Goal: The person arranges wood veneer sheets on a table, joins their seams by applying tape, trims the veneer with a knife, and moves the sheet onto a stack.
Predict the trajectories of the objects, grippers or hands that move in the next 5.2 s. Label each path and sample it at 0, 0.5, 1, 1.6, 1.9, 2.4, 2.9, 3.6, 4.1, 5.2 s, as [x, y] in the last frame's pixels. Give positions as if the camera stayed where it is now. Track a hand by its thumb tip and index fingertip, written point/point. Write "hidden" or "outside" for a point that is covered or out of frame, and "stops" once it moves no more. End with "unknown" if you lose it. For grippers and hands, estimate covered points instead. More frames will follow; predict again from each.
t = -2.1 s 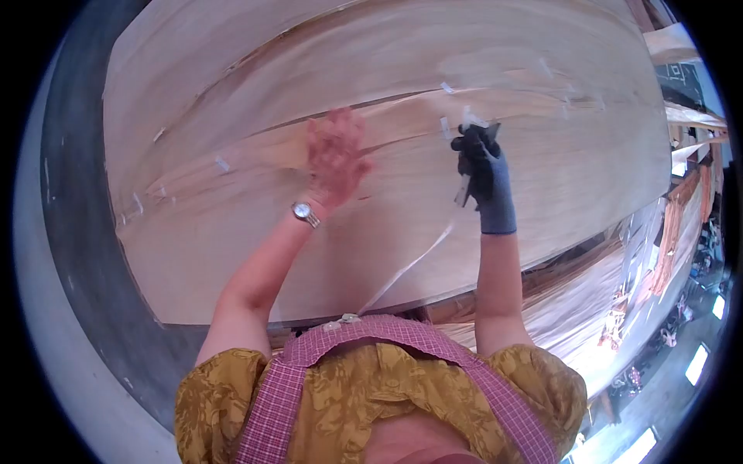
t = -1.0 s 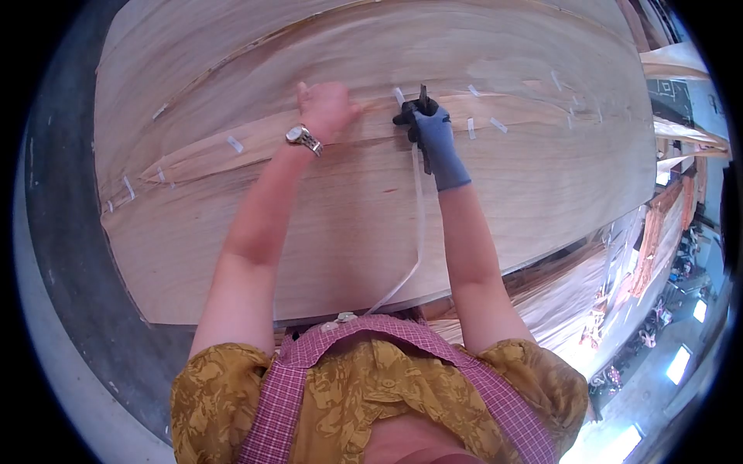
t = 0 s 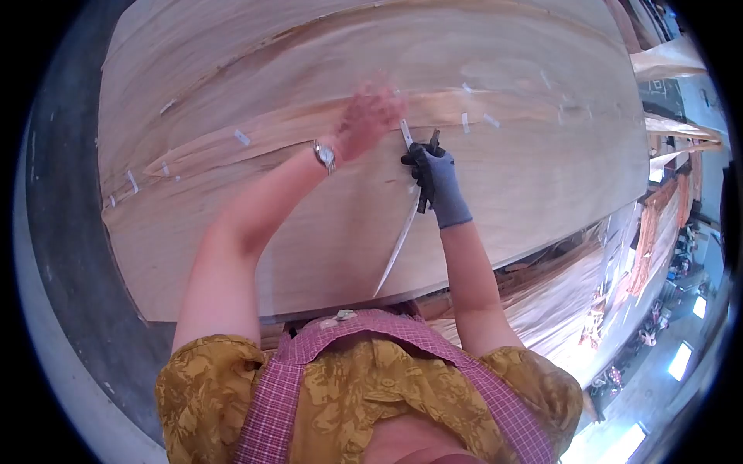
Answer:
dark utility knife: [427, 172] [461, 119] [363, 144] [519, 214] [556, 180] [326, 128] [322, 180] [322, 98] [230, 117] [250, 191]
long white tape strip: [406, 226] [412, 204] [384, 249] [441, 228] [489, 245] [419, 190] [377, 191] [413, 166] [327, 174] [288, 187]
left hand: [386, 124]/[408, 110] [378, 154]/[389, 127] [302, 177]/[277, 130] unknown
right hand: [416, 144]/[411, 148] [449, 104]/[449, 105] [344, 146]/[348, 147] [517, 195]/[515, 194] [552, 172]/[558, 160] [317, 137]/[337, 129] [309, 175]/[317, 171] [315, 103]/[328, 96] [220, 127]/[226, 127] [228, 171]/[231, 176]

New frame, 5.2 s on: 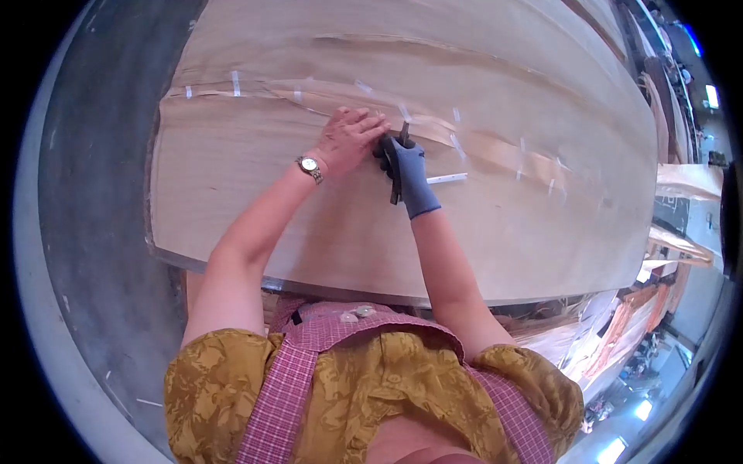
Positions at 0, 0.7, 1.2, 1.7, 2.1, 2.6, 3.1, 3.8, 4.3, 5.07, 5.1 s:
dark utility knife: [398, 165] [322, 138] [292, 150] [331, 153] [331, 161] [360, 144] [471, 334] [558, 355] [617, 336] hidden hidden
long white tape strip: [441, 179] [355, 153] [334, 132] [316, 114] [318, 124] [344, 136] [457, 314] [565, 342] [622, 327] hidden hidden
left hand: [371, 144]/[386, 126] [298, 86]/[299, 89] [262, 90]/[261, 71] [263, 108]/[270, 82] [307, 110]/[314, 97] [307, 134]/[318, 117] [395, 204]/[415, 185] [549, 227]/[556, 214] [627, 305]/[631, 297] [638, 258]/[641, 250] [637, 257]/[640, 250]
right hand: [386, 135]/[381, 142] [307, 120]/[309, 125] [281, 125]/[282, 131] [318, 124]/[320, 131] [320, 130]/[322, 139] [341, 136]/[349, 146] [473, 322]/[468, 315] [561, 350]/[563, 345] [621, 331]/[619, 328] [614, 316]/[612, 316] [611, 318]/[608, 318]

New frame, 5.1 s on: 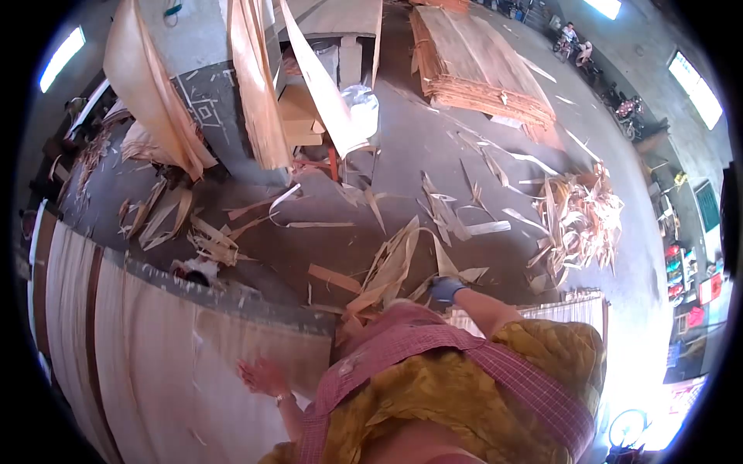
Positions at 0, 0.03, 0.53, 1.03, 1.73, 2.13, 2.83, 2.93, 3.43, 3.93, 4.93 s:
large taped wood veneer sheet: [197, 377] [197, 377] [197, 377] [171, 395] [103, 358] [99, 360] [77, 336] [74, 329] [56, 286] [49, 276] [40, 264]
dark utility knife: hidden hidden hidden [137, 269] [132, 280] [121, 282] [108, 284] [99, 276] [67, 232] [53, 219] [49, 224]
long white tape strip: hidden hidden hidden hidden hidden hidden hidden [90, 291] [61, 239] hidden hidden
left hand: [260, 361]/[241, 363] [260, 358]/[242, 361] [274, 351]/[263, 372] [305, 363]/[328, 377] [128, 340]/[133, 345] [101, 316]/[106, 323] [74, 286]/[78, 285] [77, 283]/[81, 282] [87, 241]/[92, 239] [85, 269]/[89, 276] [64, 251]/[65, 252]
right hand: [431, 293]/[433, 289] [440, 286]/[441, 282] [342, 185]/[344, 180] [141, 273]/[134, 272] [131, 282]/[133, 282] [119, 284]/[121, 290] [104, 298]/[106, 295] [94, 291]/[97, 289] [62, 241]/[65, 240] [49, 226]/[51, 229] [47, 227]/[48, 229]

